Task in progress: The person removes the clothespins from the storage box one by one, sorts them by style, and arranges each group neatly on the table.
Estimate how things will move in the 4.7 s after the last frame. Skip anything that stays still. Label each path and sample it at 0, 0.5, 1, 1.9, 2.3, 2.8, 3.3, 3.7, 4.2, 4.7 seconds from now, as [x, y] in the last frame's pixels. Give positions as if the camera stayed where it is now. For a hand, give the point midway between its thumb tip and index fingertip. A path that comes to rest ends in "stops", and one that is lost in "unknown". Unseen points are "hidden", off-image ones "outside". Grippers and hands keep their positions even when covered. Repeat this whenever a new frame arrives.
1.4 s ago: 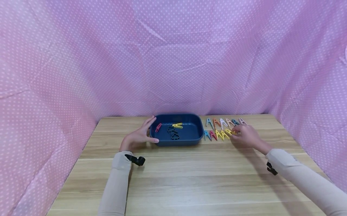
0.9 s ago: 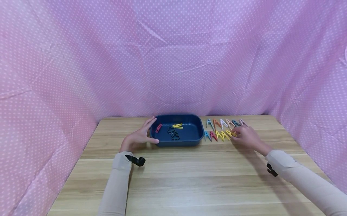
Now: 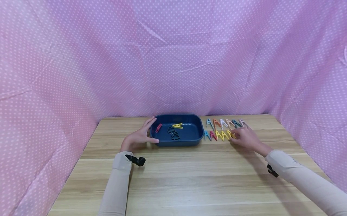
right hand: [231, 137] [231, 138] [230, 138] [226, 132] [214, 128] [196, 124] [184, 127] [180, 127] stops

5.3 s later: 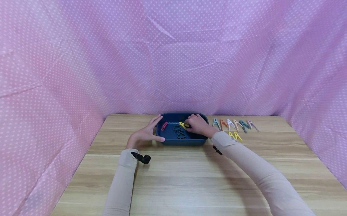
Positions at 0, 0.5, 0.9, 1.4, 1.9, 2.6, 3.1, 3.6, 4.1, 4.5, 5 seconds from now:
yellow clothespin: [184, 125] [184, 126] [184, 126] [186, 125] [193, 125] [206, 122] [218, 123] [227, 124] [233, 127] [237, 129] [242, 131]
right hand: [184, 128] [185, 129] [185, 128] [188, 128] [195, 128] [208, 125] [220, 127] [230, 128] [237, 130] [240, 132] [245, 135]

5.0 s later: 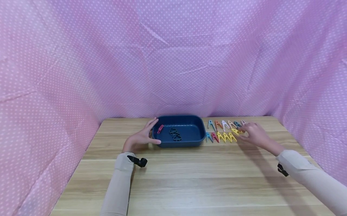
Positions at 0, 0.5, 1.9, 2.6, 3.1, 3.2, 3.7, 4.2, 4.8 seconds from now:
right hand: [239, 135] [242, 138] [239, 141] [239, 142] [239, 140] [239, 140] [235, 137] [210, 126] [168, 126]

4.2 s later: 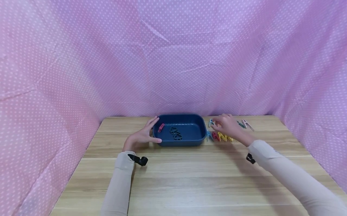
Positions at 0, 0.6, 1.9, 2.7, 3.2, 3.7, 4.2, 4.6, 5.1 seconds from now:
pinkish-red clothespin: [161, 127] [161, 127] [162, 128] [163, 128] [163, 131] [163, 132] [166, 127] [172, 125] [187, 123]
right hand: [211, 125] [169, 125] [161, 131] [166, 132] [168, 133] [167, 132] [169, 129] [177, 127] [192, 125]

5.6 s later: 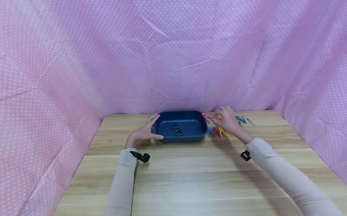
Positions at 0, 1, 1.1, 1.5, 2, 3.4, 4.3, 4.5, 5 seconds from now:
pinkish-red clothespin: [207, 117] [242, 123] [244, 124] [247, 126] [248, 129] stops
right hand: [213, 120] [249, 127] [251, 128] [254, 130] [254, 133] [202, 118] [175, 130] [174, 130] [177, 129]

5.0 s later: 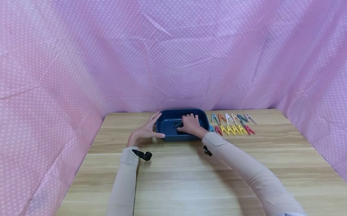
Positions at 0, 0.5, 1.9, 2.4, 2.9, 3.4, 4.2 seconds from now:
dark green wire clip: [178, 125] [179, 126] [178, 119] [189, 119] [211, 128] [217, 135] [217, 140]
right hand: [179, 127] [180, 128] [180, 121] [193, 121] [215, 130] [222, 138] [221, 145]

